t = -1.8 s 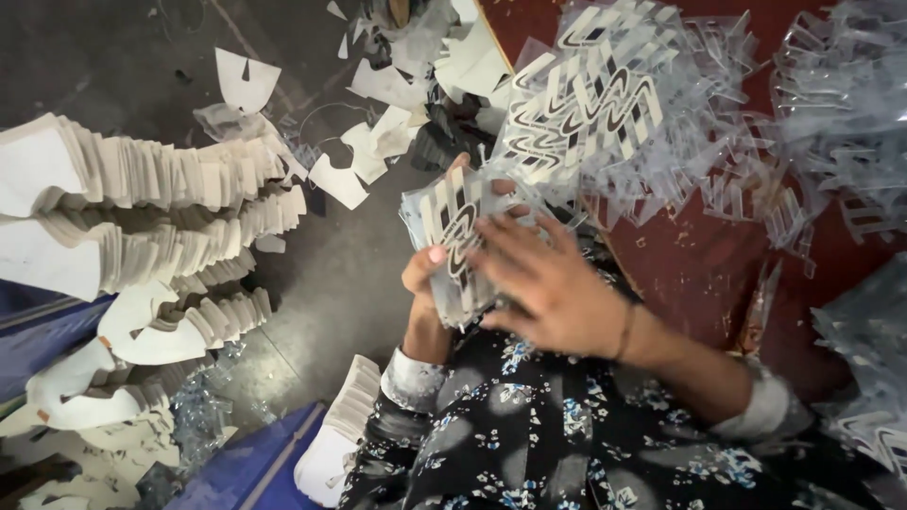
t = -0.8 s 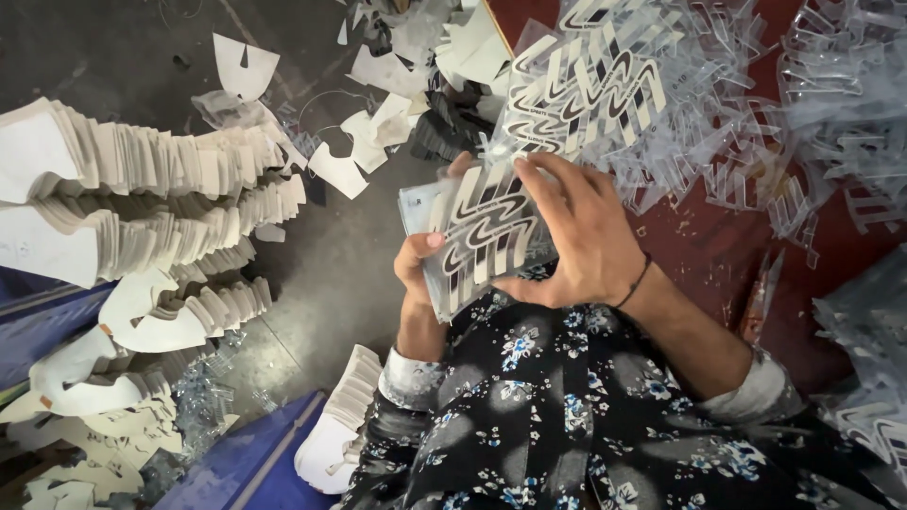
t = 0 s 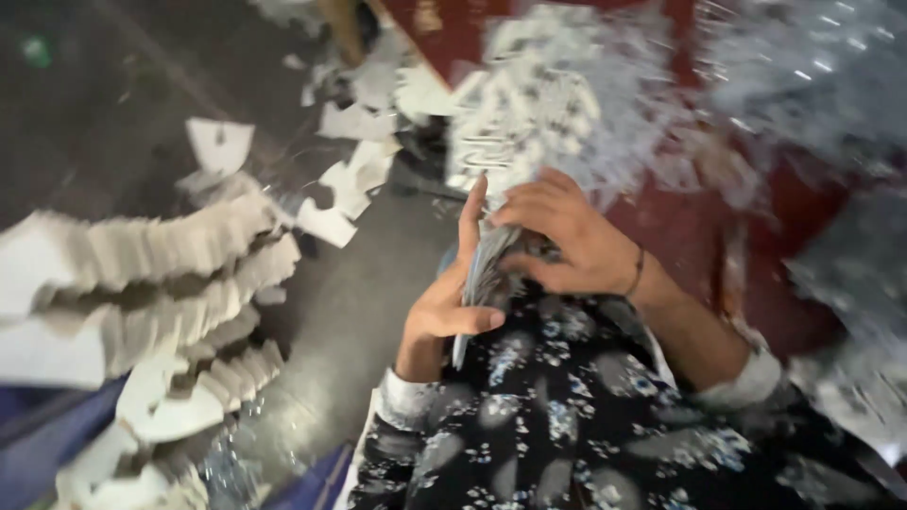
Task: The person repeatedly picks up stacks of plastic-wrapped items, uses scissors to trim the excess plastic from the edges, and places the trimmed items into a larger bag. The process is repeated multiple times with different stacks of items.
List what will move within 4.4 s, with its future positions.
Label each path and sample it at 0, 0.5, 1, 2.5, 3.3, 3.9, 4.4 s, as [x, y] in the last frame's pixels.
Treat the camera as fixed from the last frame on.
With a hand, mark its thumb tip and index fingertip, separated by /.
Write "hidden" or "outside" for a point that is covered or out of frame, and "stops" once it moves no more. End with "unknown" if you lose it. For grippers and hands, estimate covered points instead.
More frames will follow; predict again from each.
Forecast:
stack of printed plastic sheets: [485, 269] [684, 225] [633, 198] [777, 180] [824, 218] [857, 203] outside
large scissors with cloth-wrapped handles: [731, 283] [736, 278] [739, 274] [793, 353] [704, 273] [702, 195] [713, 295]
left hand: [495, 318]/[477, 186] [616, 244]/[648, 207] [594, 204]/[595, 185] [749, 149]/[777, 102] [800, 156]/[857, 129] [865, 145]/outside outside
right hand: [514, 272]/[496, 223] [687, 226]/[700, 235] [713, 253]/[757, 221] outside/[688, 368] [663, 413]/[635, 264] [640, 264]/[639, 216] [674, 408]/[634, 323]

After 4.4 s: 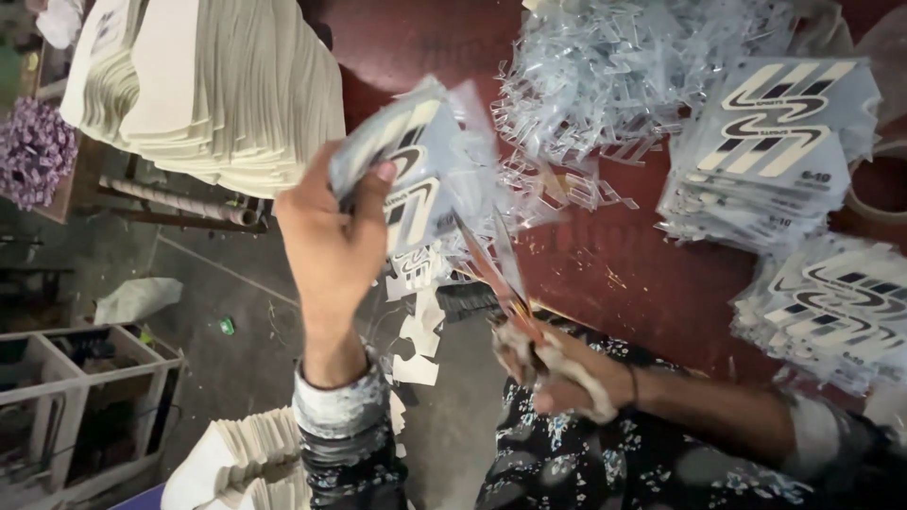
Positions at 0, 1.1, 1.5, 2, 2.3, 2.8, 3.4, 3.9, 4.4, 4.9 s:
stack of printed plastic sheets: [408, 170] [441, 267] [461, 261] [433, 180] [415, 141] [428, 178] [439, 177] [476, 183] [469, 184] [467, 174]
large scissors with cloth-wrapped handles: [517, 312] [527, 295] [536, 279] [557, 241] [517, 324] [528, 273] [536, 277] [541, 276] [551, 282] [553, 287]
left hand: [382, 164]/[380, 150] [406, 247]/[391, 238] [418, 247]/[421, 228] [407, 195]/[398, 175] [384, 133]/[376, 117] [395, 169]/[383, 156] [403, 172]/[388, 151] [439, 176]/[426, 153] [436, 176]/[421, 155] [427, 169]/[414, 147]
right hand: [536, 396]/[508, 351] [527, 356]/[526, 293] [518, 353]/[509, 281] [531, 309]/[532, 293] [532, 421]/[522, 368] [501, 368]/[499, 300] [518, 346]/[512, 271] [524, 332]/[527, 307] [525, 352]/[522, 294] [544, 399]/[516, 297]

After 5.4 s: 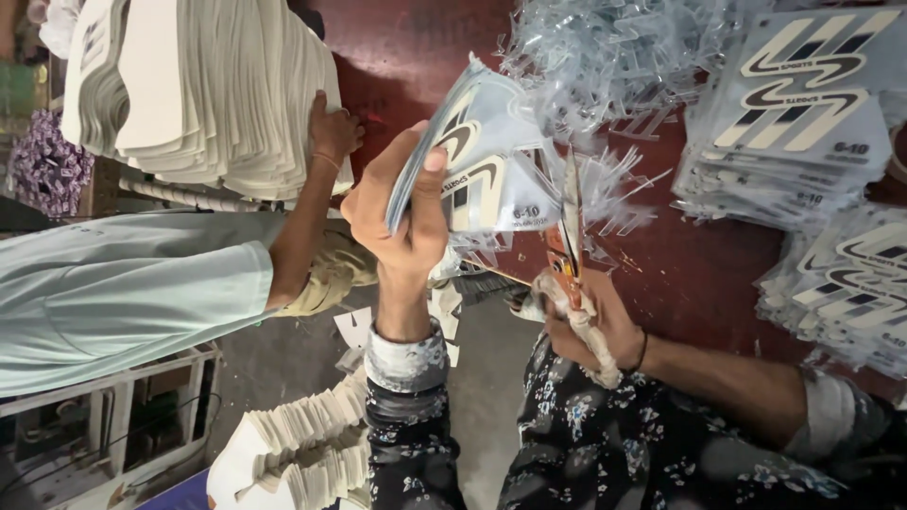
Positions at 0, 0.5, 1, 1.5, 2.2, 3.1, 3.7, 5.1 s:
stack of printed plastic sheets: [475, 159] [417, 137] [463, 155] [494, 164] [667, 93] outside outside hidden
large scissors with cloth-wrapped handles: [570, 266] [565, 292] [557, 228] [583, 242] [607, 288] [636, 307] stops
left hand: [434, 149]/[415, 128] [394, 129]/[386, 119] [447, 148]/[445, 133] [482, 156]/[476, 133] [653, 66]/[658, 36] [454, 316]/[449, 314] [461, 316]/[454, 311] [447, 278]/[423, 273]
right hand: [553, 332]/[548, 298] [544, 370]/[559, 327] [523, 303]/[523, 260] [531, 329]/[532, 272] [604, 325]/[624, 309] [645, 266]/[558, 250] [522, 227]/[505, 190] [476, 238]/[479, 242]

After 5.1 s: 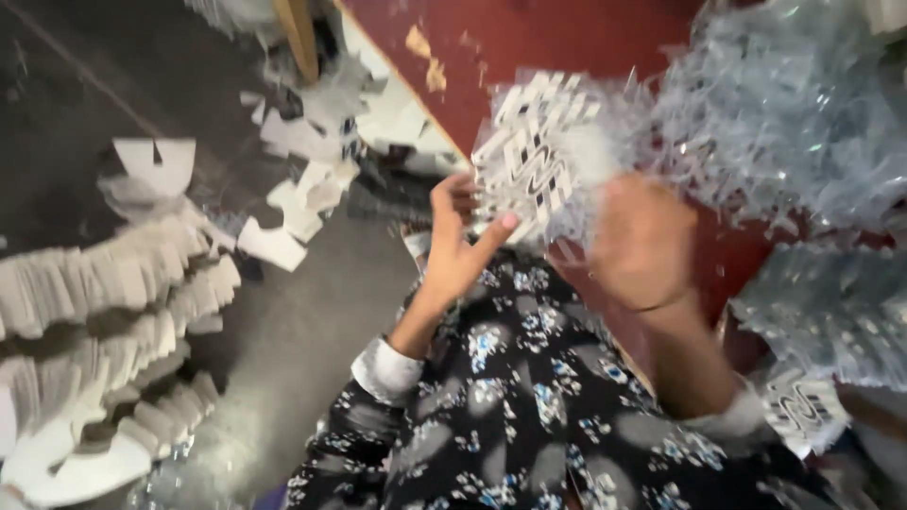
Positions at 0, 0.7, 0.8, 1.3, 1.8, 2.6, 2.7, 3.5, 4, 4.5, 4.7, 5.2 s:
stack of printed plastic sheets: [527, 191] [406, 268] [401, 266] [454, 262] [427, 293] [435, 278] [420, 284] [394, 284] [408, 275] [450, 249] [402, 271] [350, 281]
single printed clear plastic sheet: hidden [619, 140] [646, 141] hidden hidden hidden hidden hidden hidden hidden hidden hidden
single printed clear plastic sheet: hidden hidden hidden hidden hidden [528, 195] [594, 155] hidden hidden hidden hidden hidden
left hand: [503, 214]/[447, 181] [341, 254]/[413, 213] [339, 249]/[416, 209] [405, 229]/[479, 203] [407, 287]/[448, 243] [392, 254]/[427, 207] [387, 265]/[420, 206] [352, 278]/[389, 210] [375, 265]/[402, 201] [444, 264]/[436, 181] [380, 264]/[391, 195] [301, 276]/[325, 207]
right hand: [609, 202]/[608, 208] [642, 162]/[634, 165] [694, 166]/[683, 162] [461, 333]/[452, 292] [456, 332]/[405, 258] [574, 178]/[575, 175] [651, 169]/[639, 167] [635, 186]/[634, 186] [496, 231]/[502, 201] [458, 337]/[459, 317] [501, 222]/[509, 192] [562, 200]/[574, 193]

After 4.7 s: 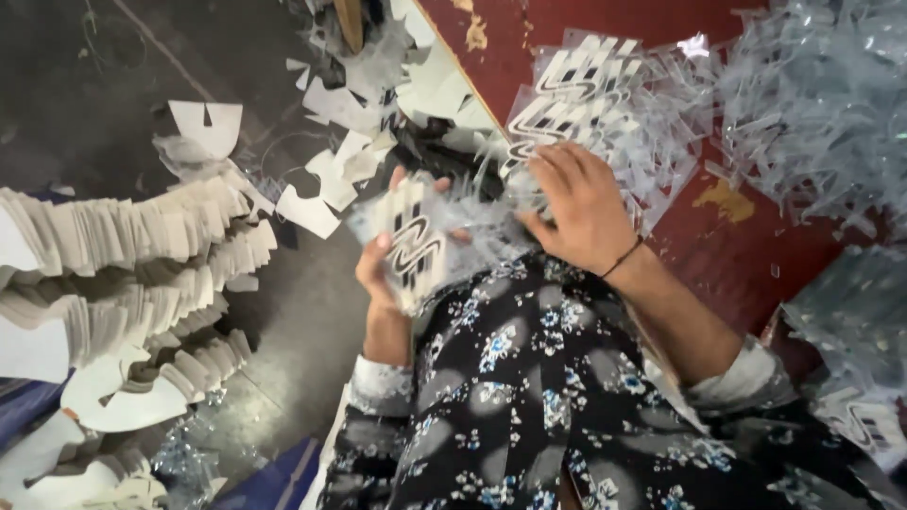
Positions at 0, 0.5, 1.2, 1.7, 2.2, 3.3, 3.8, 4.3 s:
stack of printed plastic sheets: [414, 248] [361, 255] [439, 245] [465, 242] [472, 260] [471, 256] [438, 239] [466, 236]
left hand: [391, 240]/[407, 169] [312, 248]/[340, 178] [419, 220]/[433, 170] [443, 224]/[456, 161] [450, 257]/[488, 200] [440, 245]/[471, 187] [426, 243]/[446, 166] [463, 229]/[461, 160]
right hand: [519, 203]/[530, 171] [588, 182]/[602, 174] [771, 158]/[889, 162] [653, 197]/[653, 160] [469, 307]/[453, 210] [479, 325]/[470, 212] [519, 213]/[539, 159] [648, 194]/[633, 189]

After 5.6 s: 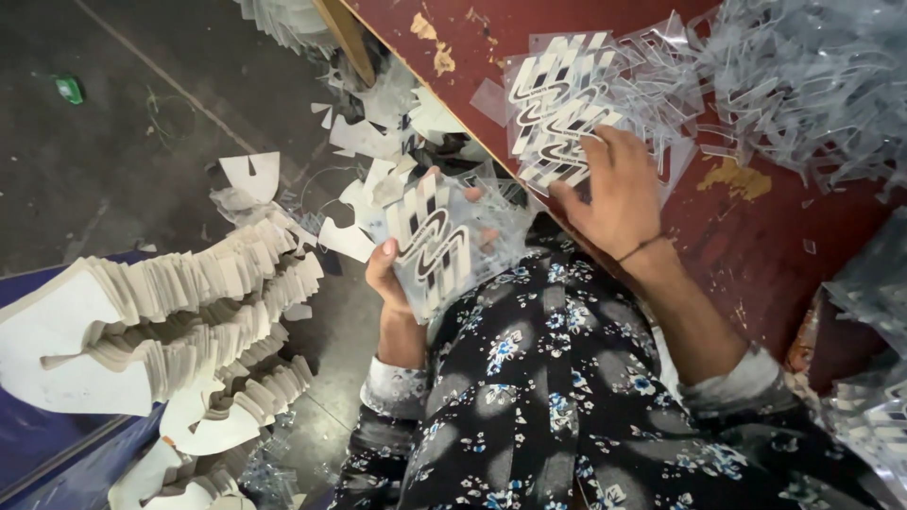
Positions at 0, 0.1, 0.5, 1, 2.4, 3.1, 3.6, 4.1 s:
stack of printed plastic sheets: [437, 248] [436, 241] [432, 233] [462, 248] [453, 261] [432, 249] [434, 254] [435, 259]
left hand: [387, 242]/[434, 174] [387, 237]/[427, 192] [353, 212]/[438, 170] [414, 227]/[467, 202] [404, 244]/[455, 198] [375, 230]/[434, 172] [379, 230]/[430, 180] [383, 240]/[431, 189]
right hand: [560, 180]/[585, 141] [552, 193]/[577, 139] [640, 138]/[639, 129] [486, 317]/[454, 205] [472, 311]/[430, 221] [567, 149]/[586, 128] [567, 149]/[581, 153] [550, 174]/[562, 155]

